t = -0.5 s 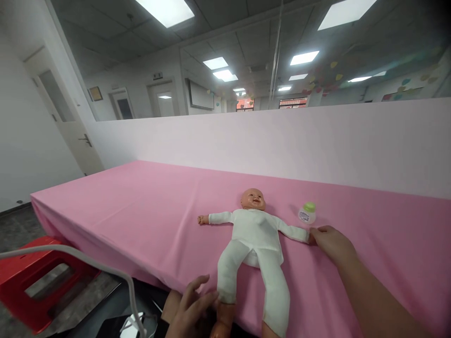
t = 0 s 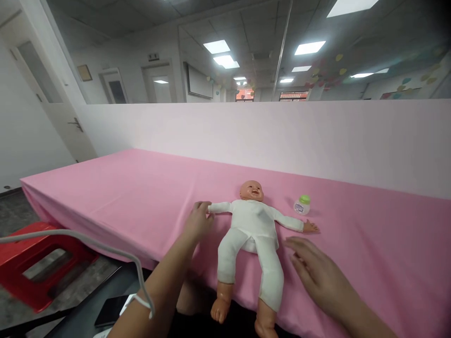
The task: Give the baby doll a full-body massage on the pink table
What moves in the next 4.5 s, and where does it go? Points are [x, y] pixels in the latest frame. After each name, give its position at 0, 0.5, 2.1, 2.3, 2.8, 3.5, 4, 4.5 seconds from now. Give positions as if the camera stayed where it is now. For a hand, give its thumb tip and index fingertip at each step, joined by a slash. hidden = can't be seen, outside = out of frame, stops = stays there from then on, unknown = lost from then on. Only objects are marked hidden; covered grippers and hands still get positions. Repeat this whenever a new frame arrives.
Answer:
left hand: [211, 213]/[211, 205] [209, 208]/[201, 210] [208, 194]/[208, 193] [216, 193]/[216, 190] [250, 212]/[253, 203] [218, 192]/[219, 191] [206, 195]/[209, 196] [244, 210]/[247, 200]
right hand: [294, 256]/[284, 242] outside/[267, 297] [299, 323]/[290, 288] [298, 307]/[287, 276] [273, 272]/[265, 254] [287, 319]/[278, 289] [271, 331]/[267, 300] [274, 294]/[271, 270]

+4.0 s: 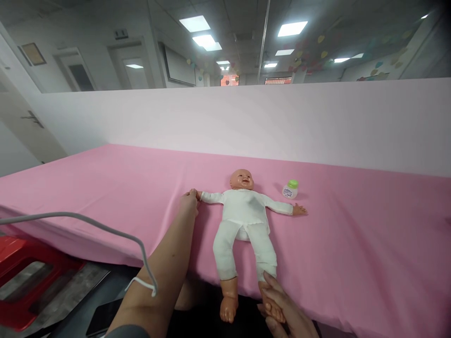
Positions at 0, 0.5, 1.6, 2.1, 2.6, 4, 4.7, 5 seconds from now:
left hand: [194, 190]/[198, 191] [235, 201]/[238, 191] [199, 189]/[200, 190] [199, 190]/[200, 191] [237, 205]/[242, 194] [196, 190]/[198, 190] [237, 202]/[239, 191] [241, 207]/[245, 199]
right hand: [268, 317]/[262, 288] [270, 282]/[265, 260] [276, 306]/[271, 278] [277, 315]/[270, 284] [273, 264]/[267, 242] [277, 313]/[272, 287] [277, 270]/[271, 246] [267, 245]/[262, 227]

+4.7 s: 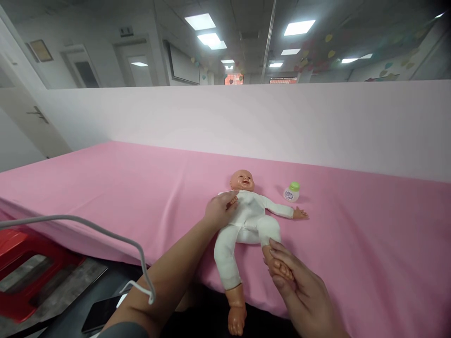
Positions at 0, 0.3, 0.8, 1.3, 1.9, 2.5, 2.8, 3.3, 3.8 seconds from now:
left hand: [236, 203]/[239, 192] [240, 209]/[244, 200] [214, 189]/[213, 182] [194, 192]/[195, 193] [217, 189]/[214, 181] [238, 210]/[243, 201] [222, 194]/[223, 186] [195, 190]/[196, 192] [200, 186]/[200, 185]
right hand: [274, 276]/[269, 251] [264, 249]/[260, 231] [276, 289]/[269, 263] [270, 320]/[262, 290] [278, 295]/[270, 267] [266, 251]/[262, 232] [277, 274]/[272, 250] [271, 317]/[263, 287] [273, 310]/[266, 279]

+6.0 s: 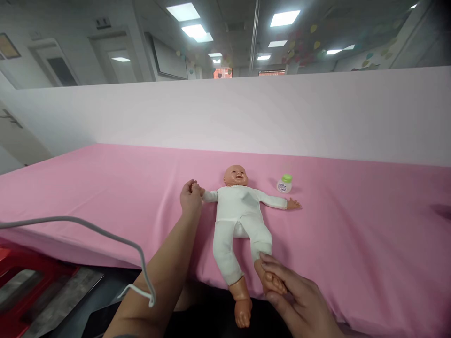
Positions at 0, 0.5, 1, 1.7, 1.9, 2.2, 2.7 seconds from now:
left hand: [197, 185]/[195, 181] [233, 203]/[239, 194] [227, 199]/[232, 188] [192, 193]/[186, 186] [193, 194]/[190, 186] [194, 195]/[192, 188] [214, 192]/[215, 182]
right hand: [267, 292]/[259, 265] [254, 239]/[250, 223] [254, 245]/[249, 227] [266, 308]/[258, 283] [265, 310]/[256, 288] [269, 315]/[257, 291] [294, 257]/[289, 251]

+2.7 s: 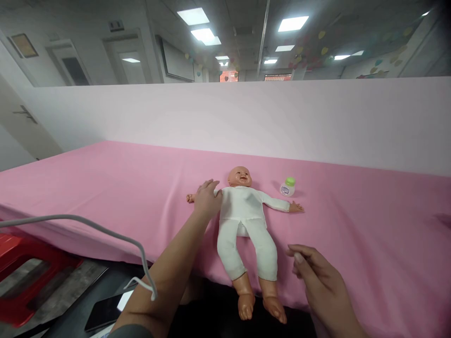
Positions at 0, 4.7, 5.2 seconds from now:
baby doll with white body: [242, 217] hidden [249, 211]

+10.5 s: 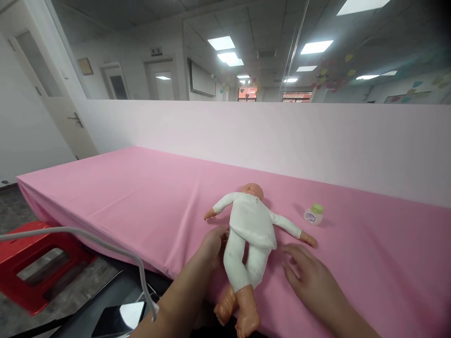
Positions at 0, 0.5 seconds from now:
left hand: [231, 226]/[234, 228] [245, 256]/[243, 242]
right hand: [286, 263]/[276, 249] [256, 296]/[241, 260]

